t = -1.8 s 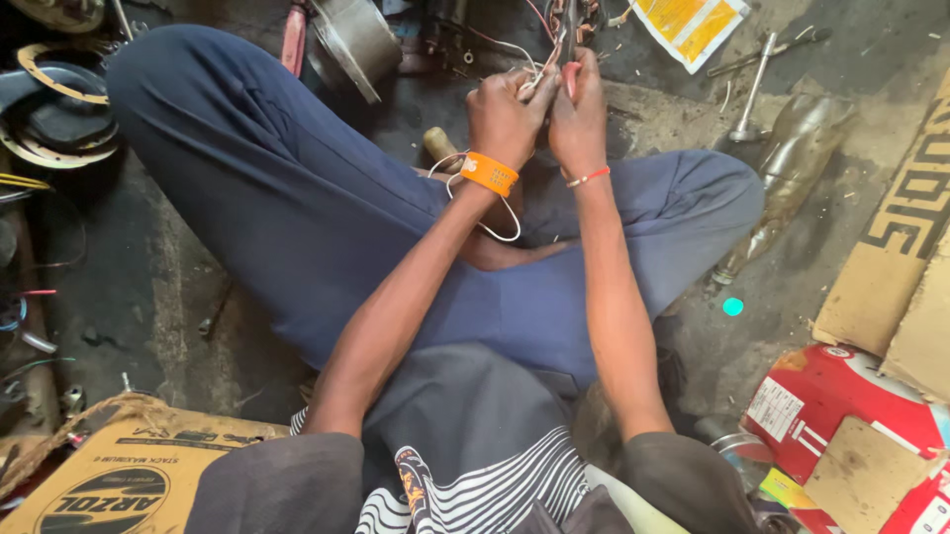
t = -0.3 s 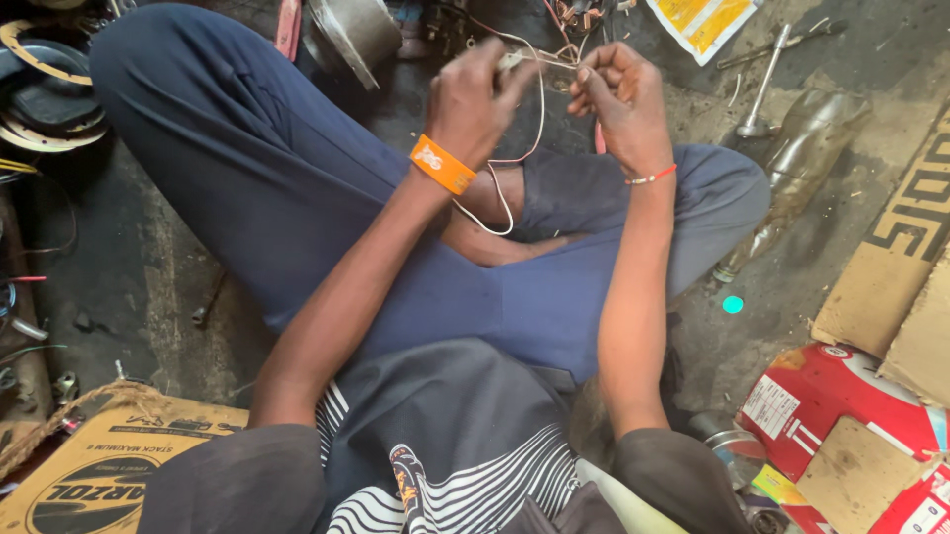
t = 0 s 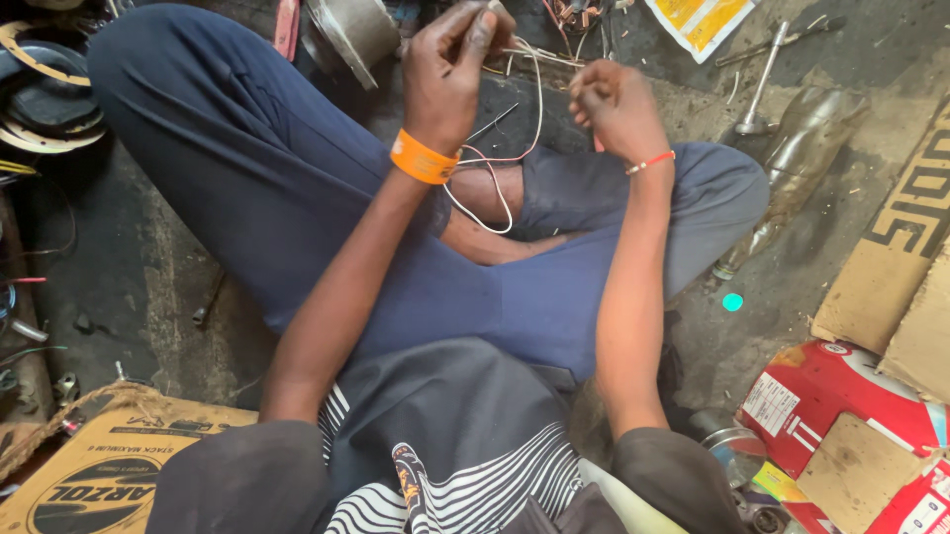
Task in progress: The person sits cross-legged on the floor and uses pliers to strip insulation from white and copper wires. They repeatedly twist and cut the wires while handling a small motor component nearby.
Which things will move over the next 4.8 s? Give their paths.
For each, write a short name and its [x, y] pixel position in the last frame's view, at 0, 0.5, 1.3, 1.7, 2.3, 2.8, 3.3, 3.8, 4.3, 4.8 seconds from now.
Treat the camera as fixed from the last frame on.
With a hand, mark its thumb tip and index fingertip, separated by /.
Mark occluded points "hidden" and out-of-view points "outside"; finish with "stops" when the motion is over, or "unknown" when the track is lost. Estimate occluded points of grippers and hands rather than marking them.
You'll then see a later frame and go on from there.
white sleeved wire: [502, 42] [507, 93] [410, 100] [408, 101] [406, 95] stops
thin copper wire: [552, 58] [592, 58] [575, 88] [565, 91] [547, 87] [548, 93] [555, 80] [569, 78] [561, 86] [552, 73]
left hand: [495, 10]/[508, 23] [495, 111]/[470, 67] [537, 126]/[541, 117] [533, 103]/[533, 101] [524, 85]/[521, 106] [529, 100]/[520, 89] [523, 91]/[516, 83] [524, 86]/[520, 98] [538, 106]/[531, 94] [524, 90]/[513, 84]
right hand: [578, 87]/[572, 89] [642, 36]/[636, 38] [619, 49]/[612, 51] [630, 53]/[614, 22] [555, 91]/[557, 80] [566, 74]/[574, 105] [638, 49]/[591, 51] [567, 95]/[570, 54] [587, 55]/[602, 83] [695, 30]/[637, 80]

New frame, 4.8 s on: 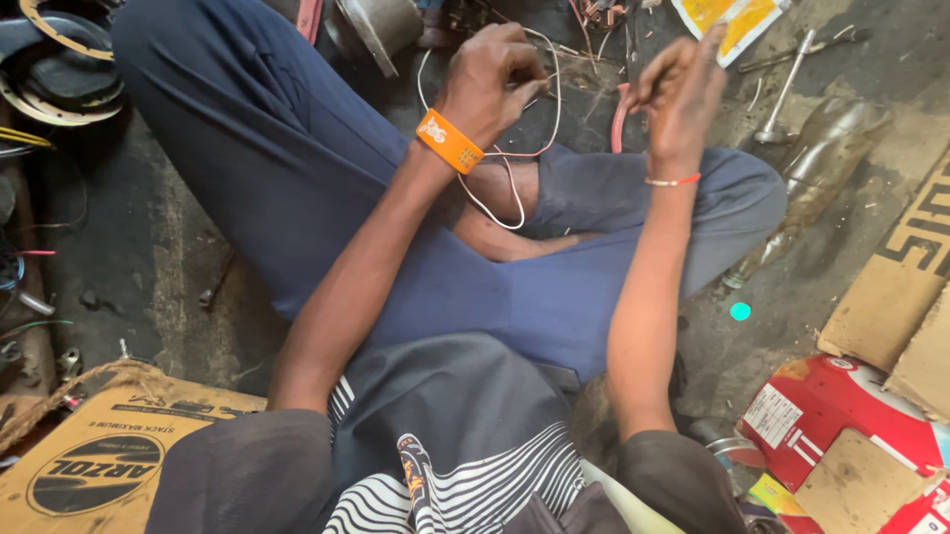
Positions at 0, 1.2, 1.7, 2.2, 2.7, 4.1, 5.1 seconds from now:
white sleeved wire: [422, 80] [422, 68] [421, 70] hidden hidden [581, 117] [337, 78]
thin copper wire: [572, 71] [572, 70] [574, 69] [561, 54] [553, 62] [677, 56] [619, 110]
left hand: [542, 87]/[532, 80] [529, 62]/[532, 62] [525, 72]/[518, 57] [528, 64]/[514, 55] [505, 46]/[501, 43] [570, 118]/[567, 154] [534, 44]/[537, 73]
right hand: [719, 34]/[657, 82] [616, 73]/[614, 48] [636, 52]/[621, 83] [586, 71]/[597, 38] [596, 64]/[593, 97] [731, 30]/[697, 45] [631, 85]/[627, 109]

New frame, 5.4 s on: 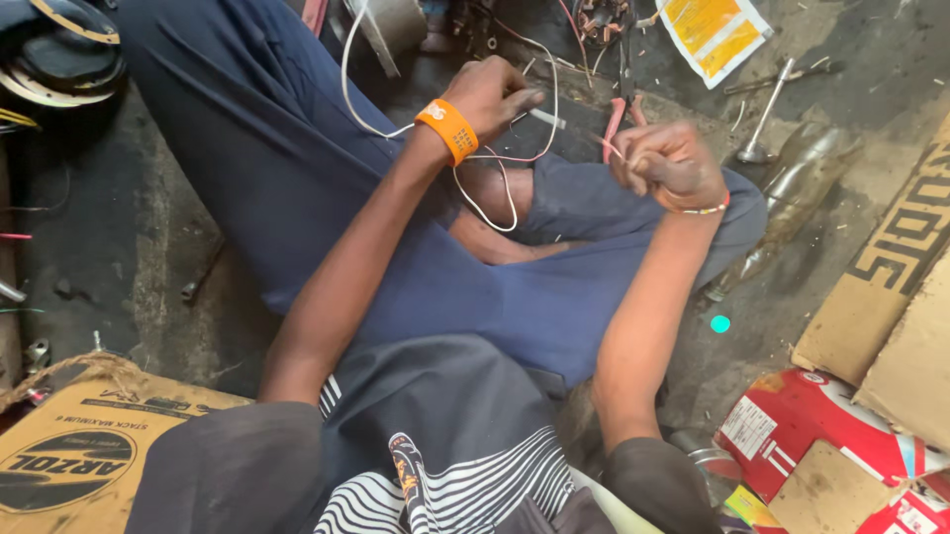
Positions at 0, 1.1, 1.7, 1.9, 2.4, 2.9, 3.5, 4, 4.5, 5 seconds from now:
red-handled pliers: [623, 104] [619, 103] [665, 74] [589, 85] [567, 81] [569, 77] [615, 61] [560, 95] [567, 78] [551, 82]
white sleeved wire: [353, 107] [327, 91] [327, 85] [331, 91] [336, 97] [343, 101] [327, 101] stops
thin copper wire: [594, 138] [556, 40] [559, 16] outside [572, 15] [579, 40] [575, 56] [636, 71] stops
left hand: [538, 88]/[530, 89] [512, 36]/[498, 63] [526, 31]/[520, 33] [522, 21]/[522, 23] [531, 47]/[534, 53] [537, 72]/[539, 79] [524, 52]/[525, 49] [527, 43]/[523, 43] [521, 63]/[522, 60] [527, 65]/[530, 58]
right hand: [664, 158]/[648, 177] [597, 121]/[650, 92] [641, 92]/[634, 78] [590, 119]/[576, 82] [557, 110]/[546, 81] [551, 95]/[547, 68] [588, 70]/[587, 69] [554, 116]/[544, 95] [544, 99]/[542, 77] [534, 100]/[537, 83]

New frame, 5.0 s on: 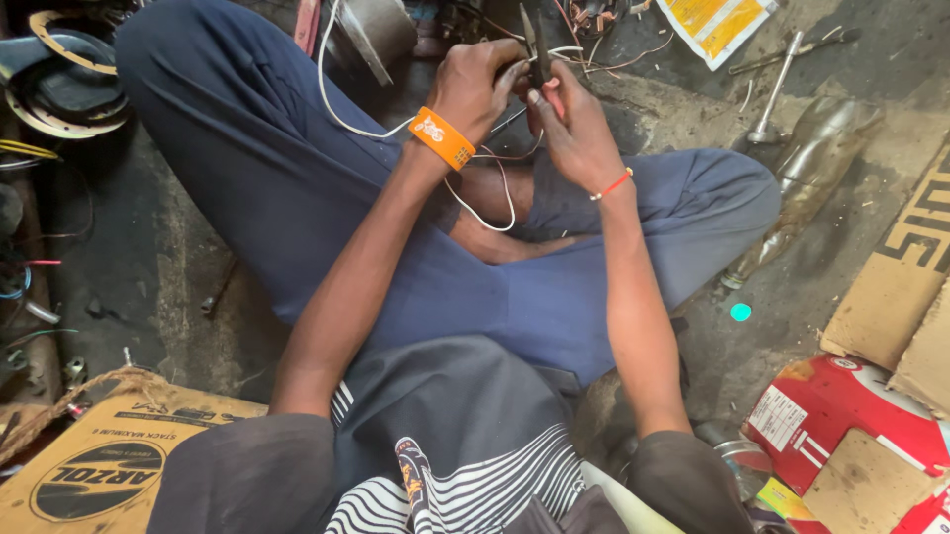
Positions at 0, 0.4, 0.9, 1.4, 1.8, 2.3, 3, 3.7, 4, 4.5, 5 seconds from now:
red-handled pliers: [545, 77] [542, 77] [547, 73] [546, 68] [546, 66] [546, 73] [560, 71] [559, 66] [558, 78] [560, 69] [575, 64]
white sleeved wire: [335, 114] [334, 115] [334, 116] [339, 112] [369, 113] [359, 115] [393, 96] [551, 159] [539, 162] [554, 147] [527, 39]
left hand: [524, 62]/[527, 54] [527, 64]/[527, 55] [528, 64]/[529, 55] [530, 52]/[526, 46] [533, 51]/[541, 61] [530, 57]/[523, 57] [540, 28]/[560, 34] [556, 73]/[540, 68] [546, 93]/[529, 79] [549, 74]/[515, 71] [523, 24]/outside
right hand: [534, 96]/[536, 79] [535, 93]/[540, 64] [539, 90]/[539, 61] [537, 80]/[540, 53] [537, 82]/[542, 64] [543, 88]/[541, 51] [546, 76]/[541, 64] [554, 98]/[550, 78] [547, 109]/[536, 90] [546, 96]/[544, 82] [579, 75]/[577, 47]

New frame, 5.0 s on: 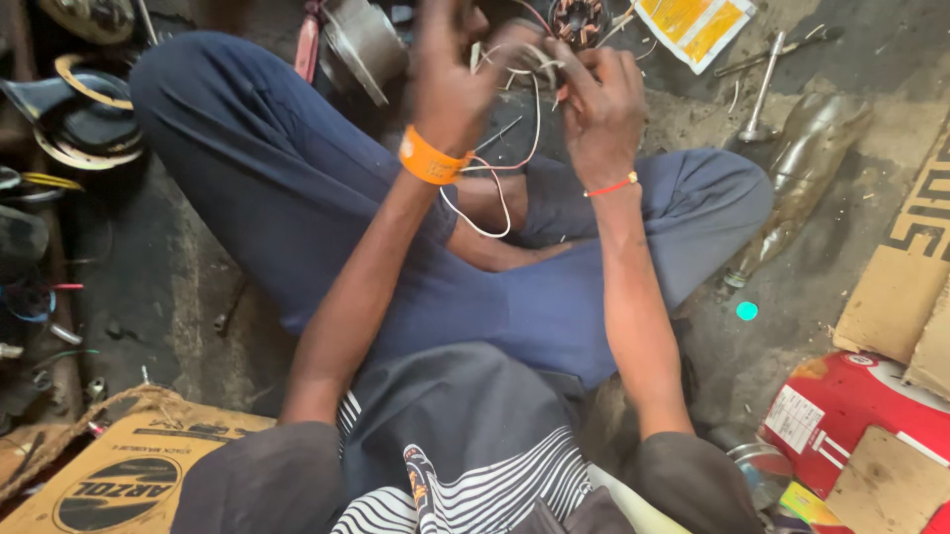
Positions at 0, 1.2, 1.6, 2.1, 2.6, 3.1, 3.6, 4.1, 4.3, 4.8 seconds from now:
red-handled pliers: [564, 74] [624, 53] [604, 51] [579, 74] [616, 55] [557, 60] [557, 69] [560, 72] stops
white sleeved wire: [517, 53] [533, 54] [406, 111] [584, 73] [583, 72] [512, 120] [500, 140] stops
left hand: [511, 40]/outside [460, 93]/[446, 65] [207, 164]/[205, 153] [557, 144]/[545, 46] [557, 104]/[553, 136] [539, 8]/outside [544, 75]/[539, 47] [549, 75]/[535, 51] [555, 71]/[537, 50] [558, 78]/[533, 63]
right hand: [569, 85]/[565, 59] [629, 57]/[633, 5] [606, 52]/[616, 22] [587, 76]/[580, 54] [597, 60]/[598, 41] [541, 69]/[535, 74] [547, 85]/[538, 67] [545, 86]/[538, 72] [546, 90]/[542, 64] [544, 98]/[537, 70]

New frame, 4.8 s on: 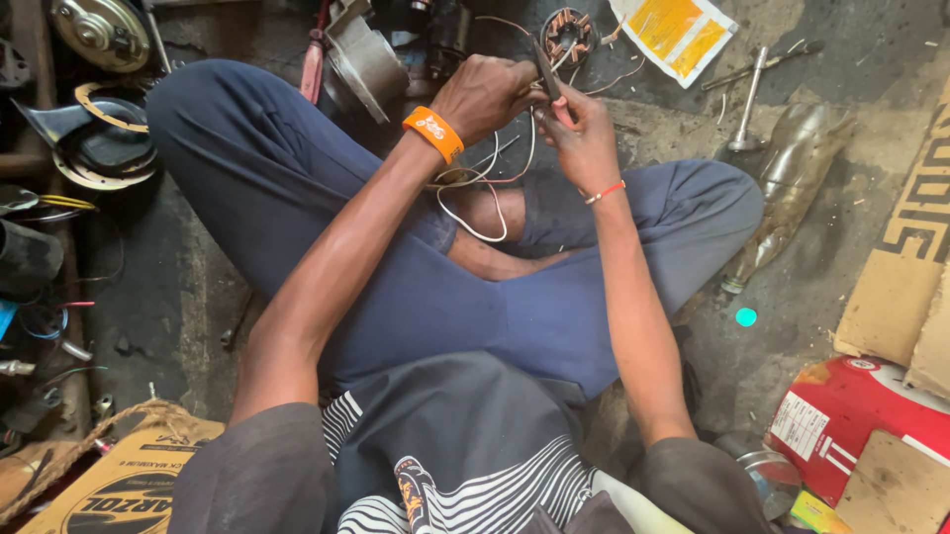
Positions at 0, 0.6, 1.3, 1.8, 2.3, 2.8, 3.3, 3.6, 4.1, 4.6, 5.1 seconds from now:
red-handled pliers: [554, 93] [554, 87] [677, 90] [543, 109] [541, 98] [530, 98] [537, 95] [536, 97] [542, 102] [547, 102] [551, 88]
white sleeved wire: [493, 154] [521, 95] [470, 44] [494, 44] [499, 61] [496, 63] [522, 64] [520, 79] [520, 94] [520, 87] [523, 72]
left hand: [553, 94]/[528, 81] [549, 88]/[520, 85] [501, 46]/[460, 66] [491, 49]/[481, 58] [504, 71]/[506, 70] [506, 75]/[511, 71] [523, 85]/[515, 71] [522, 92]/[514, 80] [532, 101]/[505, 95] [540, 92]/[515, 92] [537, 74]/[510, 72]
right hand: [539, 114]/[532, 88] [534, 111]/[531, 86] [681, 62]/[690, 51] [537, 124]/[527, 107] [524, 110]/[520, 98] [516, 112]/[514, 73] [527, 108]/[528, 74] [525, 113]/[527, 81] [534, 117]/[532, 81] [531, 116]/[531, 87] [537, 105]/[539, 73]

